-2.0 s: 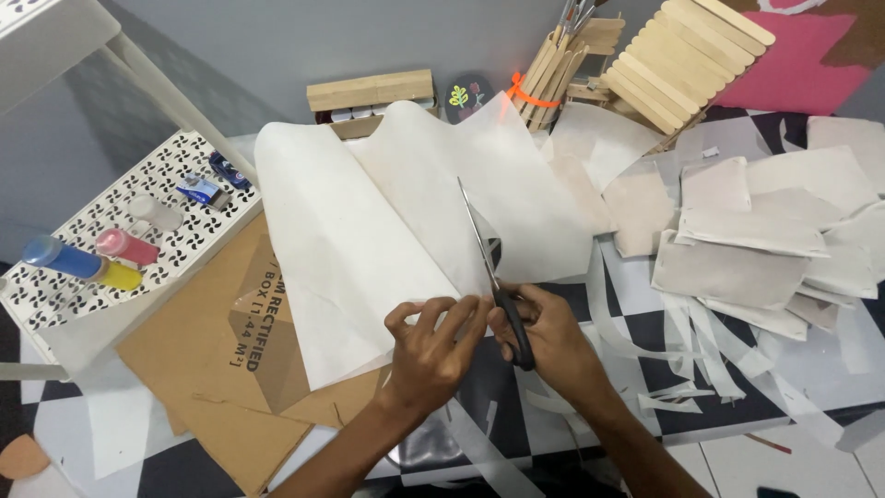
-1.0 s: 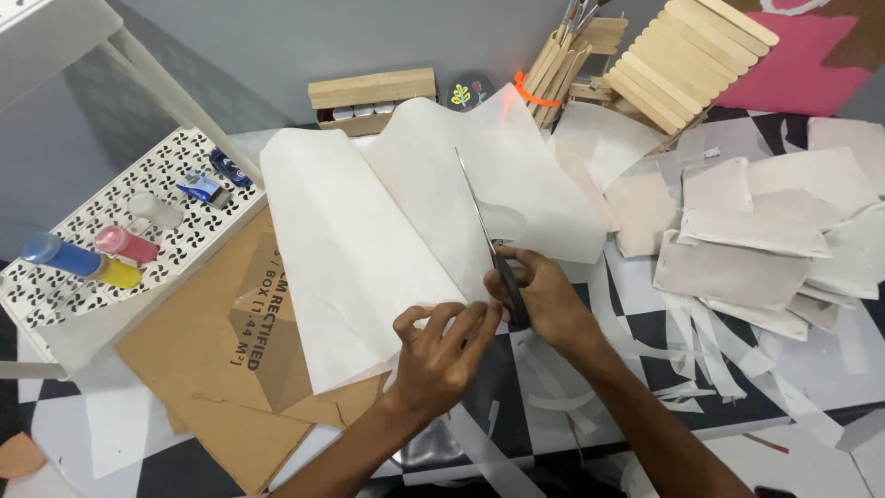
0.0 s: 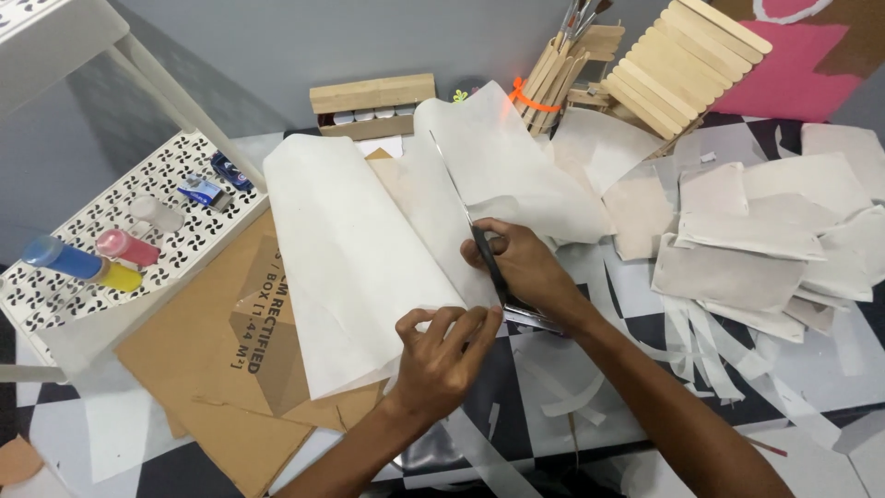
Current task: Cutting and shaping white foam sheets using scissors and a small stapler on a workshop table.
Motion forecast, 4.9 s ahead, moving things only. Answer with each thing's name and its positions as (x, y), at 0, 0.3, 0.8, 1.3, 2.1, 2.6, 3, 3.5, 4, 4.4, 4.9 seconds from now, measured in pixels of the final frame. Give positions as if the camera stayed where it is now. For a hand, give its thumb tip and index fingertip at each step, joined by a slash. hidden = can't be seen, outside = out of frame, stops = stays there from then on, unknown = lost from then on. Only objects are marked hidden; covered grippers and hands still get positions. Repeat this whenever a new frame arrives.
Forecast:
black-handled scissors: (476, 232) (474, 224) (466, 203) (466, 190) (450, 277) (677, 244) (701, 230) (558, 228) (575, 224) stops
large rolled white foam sheet: (355, 266) (354, 266) (357, 266) (360, 271) (300, 250) (294, 229) stops
cut white foam piece: hidden hidden hidden hidden (526, 185) (517, 185) (467, 175) (315, 236) (367, 258) (406, 198) (451, 225)
small beige foam pouch: (584, 188) (584, 188) (584, 188) (584, 188) (584, 188) (584, 188) (584, 188) (584, 188) (584, 188) (531, 146) (535, 144)
left hand: (481, 314)/(497, 314) (482, 313)/(495, 313) (488, 316)/(497, 315) (492, 326)/(504, 322) (299, 373)/(298, 358) (489, 201)/(458, 176) (430, 155)/(417, 126) (291, 245)/(236, 184) (343, 270)/(326, 231) (410, 248)/(416, 214) (523, 264)/(520, 230)
right hand: (455, 241)/(462, 243) (456, 229)/(462, 237) (448, 216)/(457, 208) (447, 200)/(457, 195) (421, 333)/(422, 300) (593, 276)/(618, 237) (580, 305)/(601, 268) (529, 312)/(533, 285) (575, 212)/(597, 184) (547, 206)/(564, 180) (518, 219)/(528, 183)

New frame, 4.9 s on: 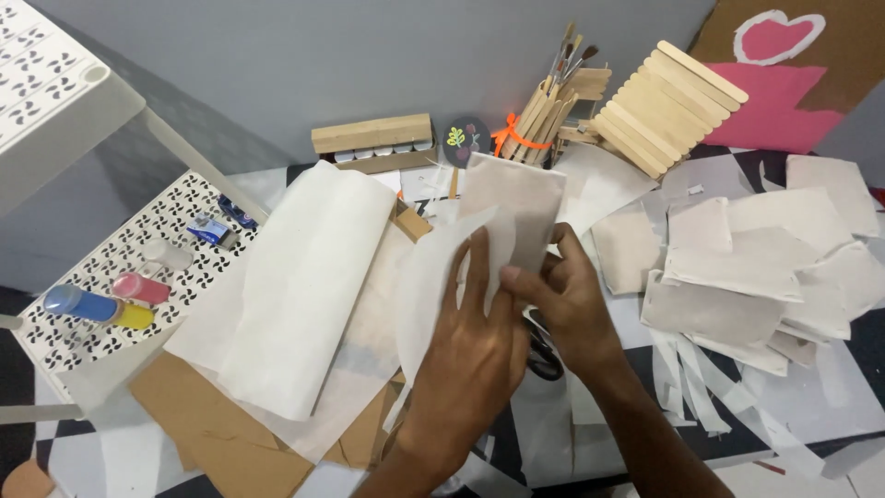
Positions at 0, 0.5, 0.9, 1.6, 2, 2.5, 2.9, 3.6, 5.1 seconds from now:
cut white foam piece: (442, 284) (475, 299) (471, 348) (476, 336) (479, 341) (463, 326) (449, 298) (452, 281) (451, 290)
small beige foam pouch: (517, 214) (536, 225) (517, 246) (550, 284) (554, 294) (585, 261) (473, 282) (508, 281) (470, 254)
left hand: (511, 315)/(508, 283) (530, 346)/(536, 321) (393, 265)/(342, 230) (402, 259)/(408, 283) (403, 264)/(413, 279) (333, 260)/(385, 280) (413, 293)/(430, 260) (463, 329)/(444, 263) (433, 248)/(431, 246)
right hand: (506, 275)/(517, 235) (510, 268)/(514, 260) (537, 305)/(519, 281) (547, 315)/(528, 296) (555, 317)/(535, 300) (577, 265)/(581, 247) (470, 308)/(476, 283) (515, 299)/(505, 277) (515, 264)/(525, 224)

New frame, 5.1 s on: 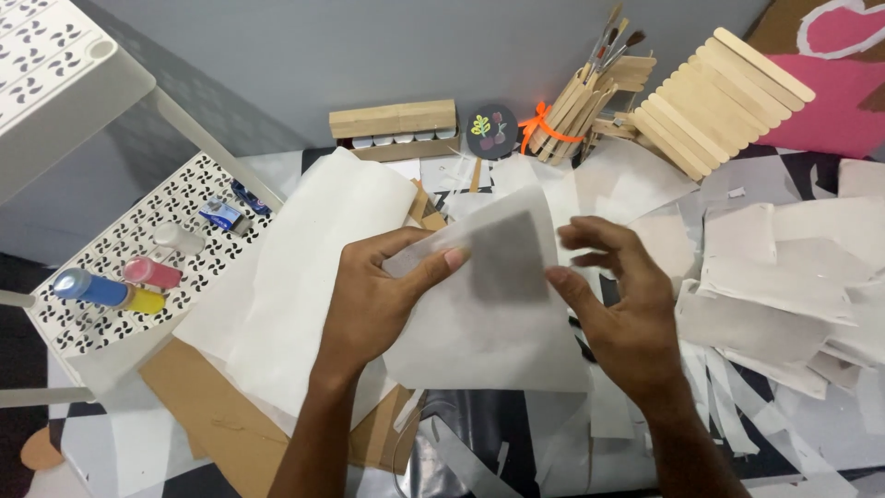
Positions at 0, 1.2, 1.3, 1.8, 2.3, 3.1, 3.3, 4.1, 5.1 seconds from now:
cut white foam piece: (484, 304) (484, 341) (489, 339) (523, 184) (502, 263) (507, 258) (506, 259) (523, 249) (468, 240)
small beige foam pouch: (501, 260) hidden hidden (537, 259) (523, 280) (524, 272) (526, 273) (520, 280) (469, 270)
left hand: (463, 254)/(459, 250) (517, 263)/(489, 277) (522, 253)/(506, 236) (505, 342)/(516, 315) (462, 306)/(460, 283) (465, 299)/(463, 294) (463, 296)/(458, 275) (508, 332)/(470, 372) (459, 325)/(451, 320)
right hand: (549, 273)/(562, 230) (536, 289)/(549, 289) (542, 284)/(552, 289) (573, 257)/(575, 265) (542, 332)/(535, 322) (554, 328)/(549, 324) (551, 327)/(544, 321) (541, 329)/(541, 354) (522, 377)/(530, 332)

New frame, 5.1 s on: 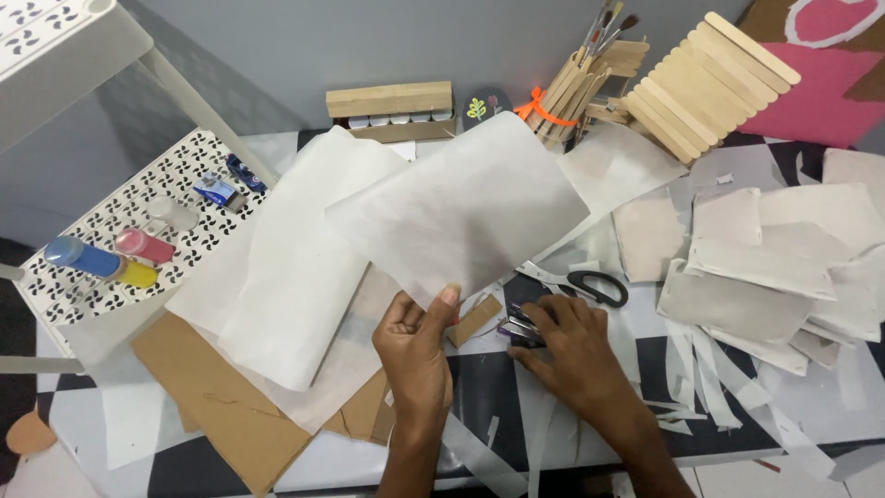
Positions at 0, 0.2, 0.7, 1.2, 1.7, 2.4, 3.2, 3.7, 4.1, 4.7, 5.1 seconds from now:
small purple stapler: (523, 328) (521, 323) (587, 304) (536, 321) (521, 320) (526, 317) (520, 332) stops
cut white foam piece: (463, 208) (471, 212) (505, 228) (479, 217) (514, 230) (512, 228) (506, 243) (495, 268) (490, 265) (505, 236) (480, 233)
small beige foam pouch: (463, 238) (475, 246) (509, 252) (483, 244) (509, 250) (512, 246) (508, 256) (491, 276) (486, 272) (501, 260) (484, 253)
left hand: (453, 291)/(446, 287) (462, 295)/(456, 288) (485, 305)/(477, 303) (473, 299)/(468, 303) (496, 307)/(491, 303) (487, 300)/(481, 312) (475, 305)/(466, 286) (435, 281)/(428, 265) (430, 277)/(419, 263) (507, 313)/(491, 294) (482, 302)/(467, 325)
right hand: (515, 351)/(523, 309) (513, 338)/(522, 304) (536, 296)/(553, 285) (525, 330)/(520, 307) (505, 345)/(519, 339) (508, 346)/(509, 325) (520, 309)/(513, 307) (526, 331)/(520, 307) (528, 329)/(521, 308) (535, 303)/(528, 308) (564, 286)/(548, 298)

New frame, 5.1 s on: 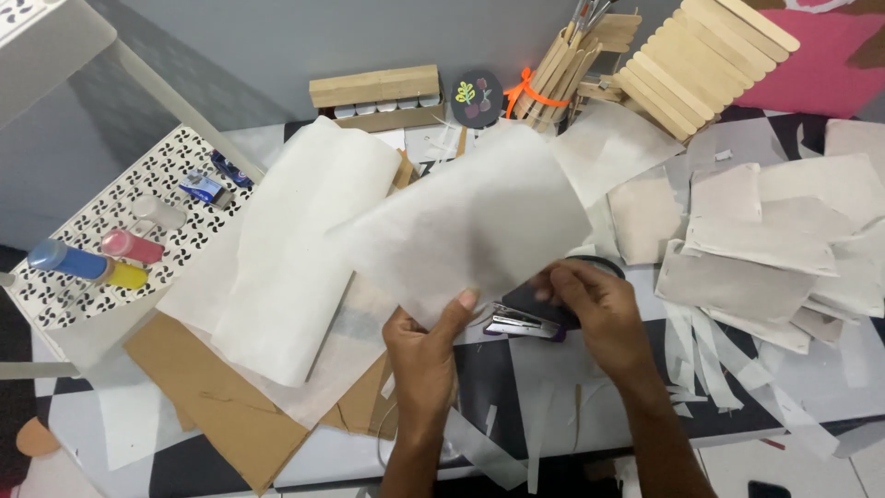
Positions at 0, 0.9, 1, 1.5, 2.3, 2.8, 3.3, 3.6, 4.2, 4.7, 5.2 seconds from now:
black-handled scissors: (588, 266) (557, 288) (564, 280) (549, 289) (500, 312) (499, 299) (498, 285) (514, 276) (524, 262) (528, 254) (540, 246)
cut white foam piece: (467, 221) (411, 211) (411, 208) (376, 196) (415, 217) (423, 221) (429, 221) (452, 228) (463, 237) (466, 236) (484, 242)
small beige foam pouch: (473, 242) (403, 234) (402, 233) (363, 220) (407, 245) (420, 247) (434, 248) (461, 251) (470, 260) (471, 260) (490, 264)
left hand: (472, 291)/(457, 316) (417, 278)/(395, 245) (417, 276)/(398, 244) (390, 268)/(365, 268) (434, 287)/(422, 278) (439, 291)/(424, 268) (452, 291)/(443, 275) (471, 297)/(463, 288) (488, 314)/(476, 302) (484, 315)/(473, 307) (496, 326)/(489, 320)
right hand: (556, 272)/(541, 285) (579, 318)/(576, 261) (581, 308)/(573, 255) (568, 354)/(541, 282) (524, 378)/(510, 319) (521, 374)/(509, 310) (526, 364)/(512, 309) (532, 352)/(519, 296) (539, 338)/(523, 280) (539, 334)/(529, 277) (549, 321)/(540, 263)

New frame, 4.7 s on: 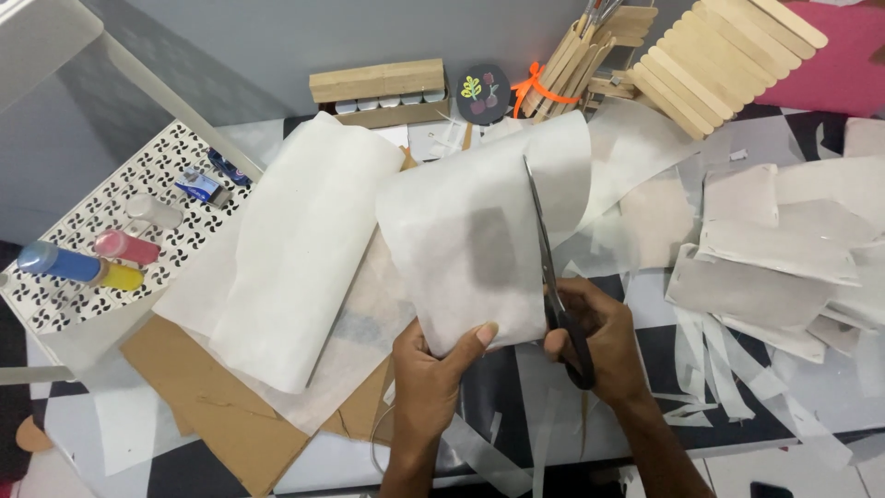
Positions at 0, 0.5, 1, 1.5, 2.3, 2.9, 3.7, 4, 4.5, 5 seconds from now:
black-handled scissors: (552, 284) (567, 276) (575, 294) (568, 320) (569, 321) (570, 316) (560, 309) (556, 304) (548, 305) (546, 303)
cut white foam piece: (473, 242) (491, 248) (426, 266) (414, 294) (429, 298) (433, 298) (444, 312) (448, 329) (448, 335) (456, 348)
small beige foam pouch: (478, 267) (498, 272) (426, 286) (412, 315) (421, 319) (426, 318) (438, 328) (447, 336) (448, 339) (456, 350)
left hand: (492, 326)/(479, 315) (504, 337)/(496, 329) (415, 332)/(370, 295) (381, 359)/(372, 301) (386, 366)/(387, 311) (390, 368)/(367, 302) (402, 375)/(376, 309) (415, 378)/(400, 309) (410, 374)/(409, 320) (424, 384)/(430, 340)
right hand: (550, 346)/(538, 284) (560, 334)/(550, 270) (607, 360)/(560, 310) (623, 380)/(558, 339) (603, 382)/(567, 337) (612, 376)/(563, 330) (578, 375)/(557, 322) (581, 369)/(551, 315) (571, 367)/(547, 319) (579, 366)/(538, 319)

